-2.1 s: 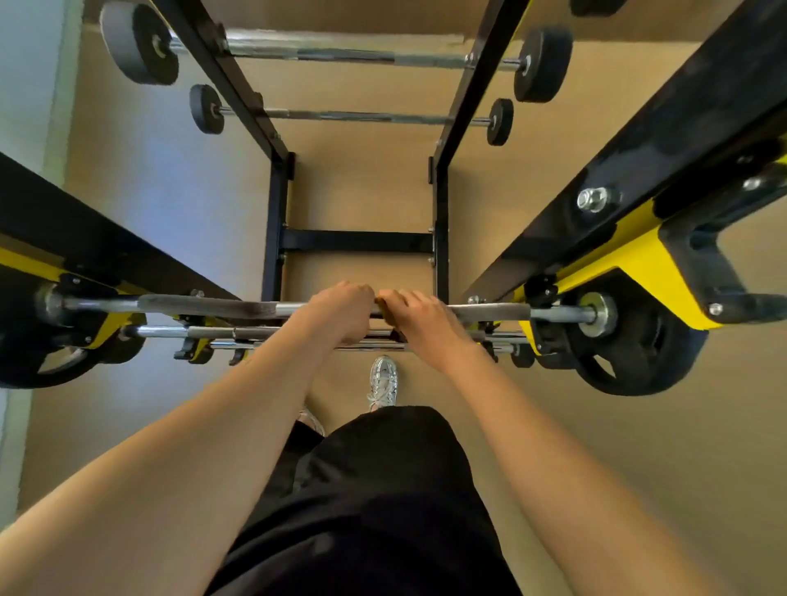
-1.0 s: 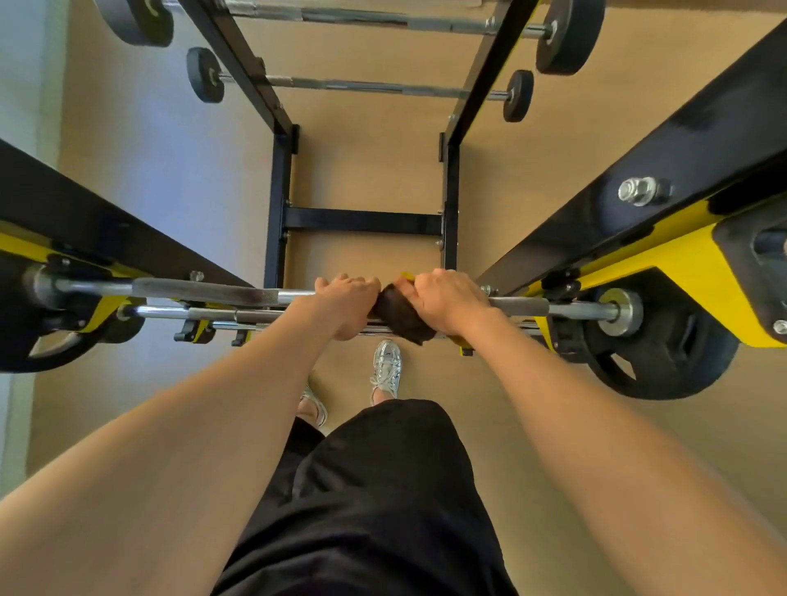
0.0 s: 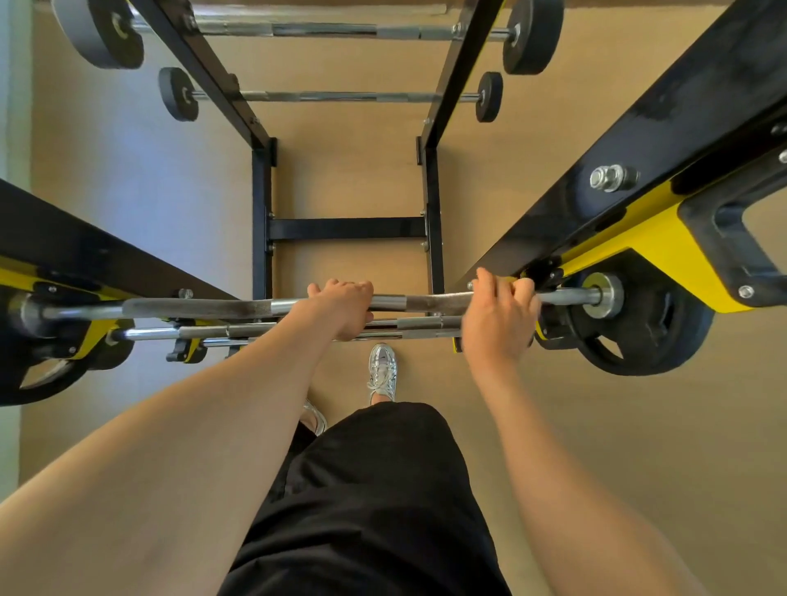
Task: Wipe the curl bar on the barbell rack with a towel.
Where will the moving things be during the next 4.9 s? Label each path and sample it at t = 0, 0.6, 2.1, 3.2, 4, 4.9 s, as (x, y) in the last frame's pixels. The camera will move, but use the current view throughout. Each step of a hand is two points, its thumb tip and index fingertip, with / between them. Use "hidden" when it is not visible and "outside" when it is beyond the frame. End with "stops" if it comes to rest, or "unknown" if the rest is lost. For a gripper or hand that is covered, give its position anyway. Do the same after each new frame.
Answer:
dark brown and yellow towel: (504, 285) (423, 282) (471, 314) (414, 314) (205, 308) (232, 309)
left hand: (369, 313)/(364, 300) (364, 314)/(363, 301) (375, 322)/(390, 300) (361, 304)/(386, 290) (133, 323)/(138, 315) (103, 347)/(106, 308)
right hand: (485, 284)/(490, 283) (411, 307)/(407, 286) (481, 301)/(474, 282) (420, 307)/(412, 284) (214, 317)/(215, 283) (239, 315)/(249, 292)

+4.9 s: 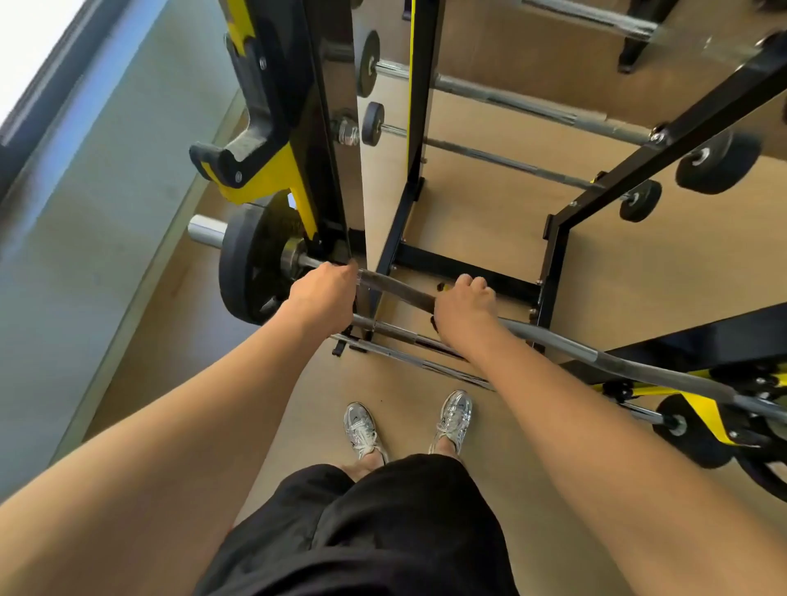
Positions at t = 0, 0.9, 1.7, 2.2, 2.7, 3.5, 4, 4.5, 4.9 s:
dark brown and yellow towel: (439, 307) (379, 285) (367, 293) (450, 326) (480, 331) (424, 377) (386, 389) (386, 379) (421, 351)
left hand: (341, 302)/(352, 272) (348, 297)/(352, 280) (340, 303)/(348, 274) (335, 307)/(348, 253) (329, 310)/(349, 253) (410, 366)/(405, 369) (378, 348)/(378, 351) (391, 351)/(387, 362) (406, 348)/(404, 347)
right hand: (446, 315)/(456, 298) (387, 268)/(394, 264) (370, 263)/(380, 284) (445, 276)/(449, 290) (494, 302)/(499, 307) (450, 383)/(439, 364) (404, 396)/(409, 357) (392, 375)/(391, 371) (436, 344)/(445, 338)

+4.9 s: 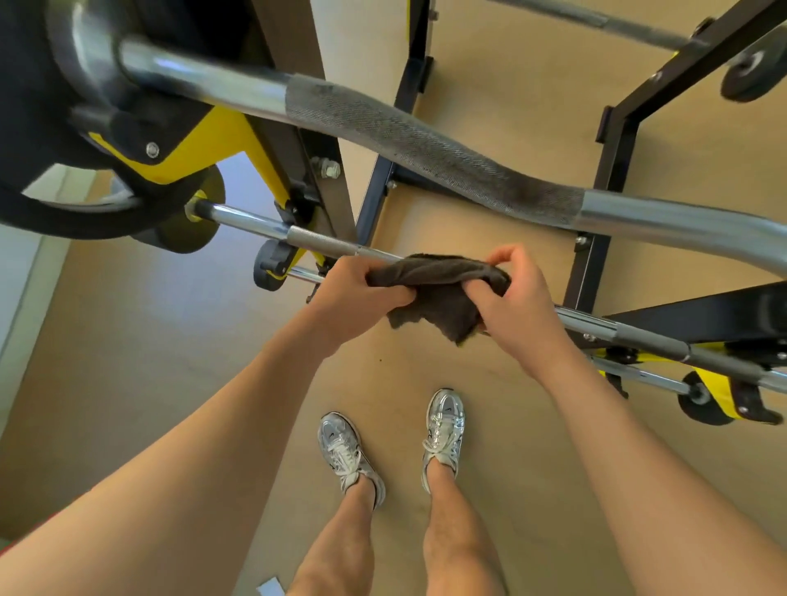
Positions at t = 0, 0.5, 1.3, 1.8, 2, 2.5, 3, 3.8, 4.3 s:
dark brown and yellow towel: (439, 292) (458, 269) (413, 312) (495, 305) (418, 286) (354, 287) (369, 280) (484, 297) (538, 339)
left hand: (411, 288)/(409, 286) (397, 257)/(405, 239) (397, 249)/(400, 273) (396, 247)/(400, 271) (394, 248)/(396, 273) (284, 255)/(295, 245) (291, 252)/(298, 236) (406, 279)/(420, 279) (620, 301)/(611, 304)
right hand: (466, 279)/(482, 269) (415, 296)/(416, 255) (407, 279)/(417, 275) (530, 289)/(527, 311) (428, 262)/(440, 280) (326, 246)/(337, 236) (371, 250)/(393, 267) (521, 280)/(522, 308) (563, 322)/(564, 315)

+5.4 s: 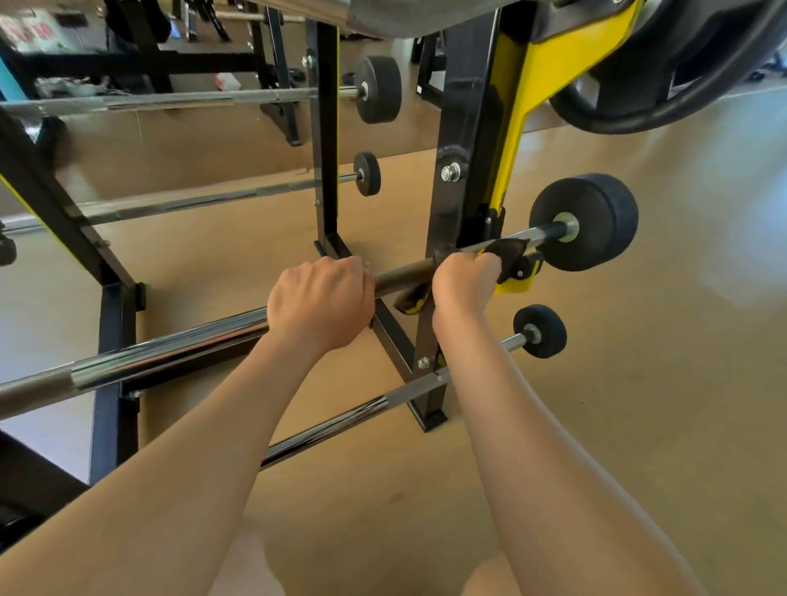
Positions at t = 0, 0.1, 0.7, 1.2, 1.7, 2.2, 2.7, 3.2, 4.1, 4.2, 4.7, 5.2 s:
dark brown and yellow towel: (492, 261) (491, 262) (482, 280) (483, 280) (512, 243) (516, 215) (415, 257) (359, 267) (383, 257) (396, 246) (375, 258) (459, 245)
left hand: (363, 263)/(356, 283) (365, 260)/(356, 283) (368, 261)/(353, 285) (370, 262)/(354, 288) (370, 259)/(355, 290) (370, 266)/(358, 284) (336, 307)/(322, 299) (342, 309)/(327, 302) (332, 307)/(324, 299) (324, 309)/(324, 300) (315, 309)/(322, 290) (316, 308)/(320, 297)
right hand: (457, 261)/(472, 255) (458, 265)/(463, 265) (487, 227)/(511, 229) (490, 221)/(515, 205) (529, 226)/(543, 221) (471, 250)/(490, 250) (435, 264)/(435, 234) (366, 267)/(359, 254) (416, 256)/(409, 236) (413, 258)/(410, 241) (404, 262)/(402, 241) (481, 252)/(490, 226)

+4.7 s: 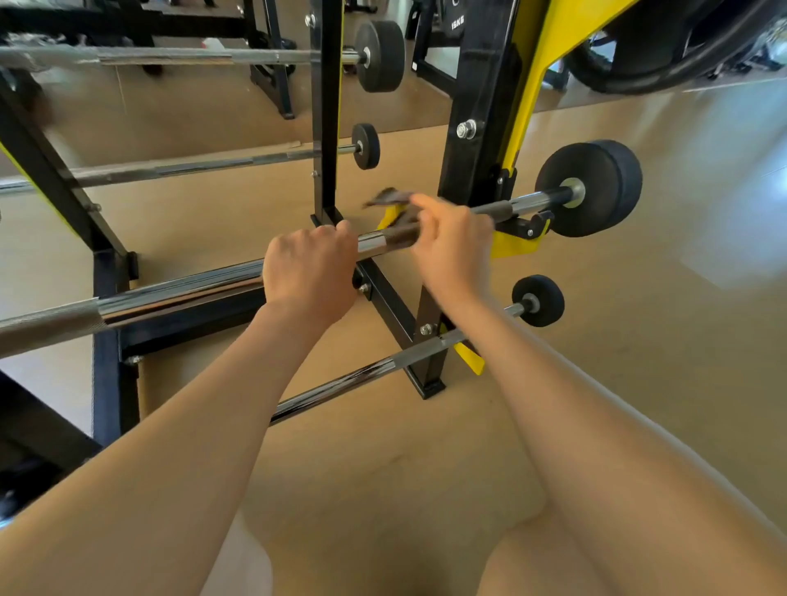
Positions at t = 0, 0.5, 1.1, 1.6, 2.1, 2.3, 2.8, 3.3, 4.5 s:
dark brown and yellow towel: (395, 209) (473, 202) (474, 196) (329, 237) (57, 297) (77, 338) outside outside outside
left hand: (332, 260)/(339, 241) (334, 259)/(339, 248) (334, 258)/(340, 251) (330, 271)/(322, 230) (63, 324)/(69, 315) outside outside outside outside
right hand: (424, 213)/(421, 192) (496, 209)/(505, 183) (493, 211)/(511, 196) (345, 223)/(343, 206) (57, 324)/(39, 284) (23, 304)/(27, 284) outside outside outside

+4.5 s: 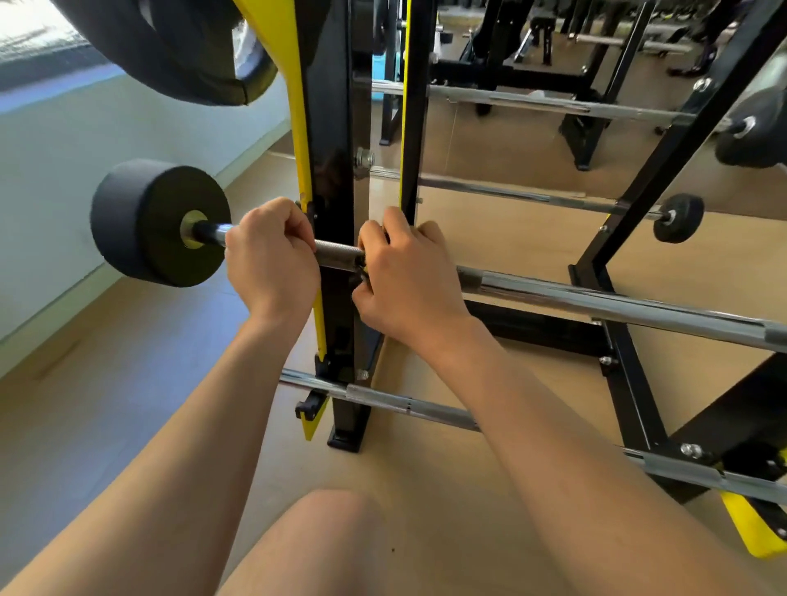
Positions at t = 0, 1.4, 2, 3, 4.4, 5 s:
dark brown and yellow towel: (365, 270) (355, 293) (356, 386) (392, 400) (392, 392) (446, 449)
left hand: (280, 242)/(311, 234) (303, 267)/(323, 282) (361, 349)/(364, 363) (329, 373)/(319, 367) (311, 409)/(304, 378) (426, 395)/(441, 377)
right hand: (365, 283)/(371, 248) (332, 366)/(328, 338) (367, 393)/(356, 363) (399, 377)/(391, 358) (344, 395)/(341, 375) (431, 423)/(433, 414)

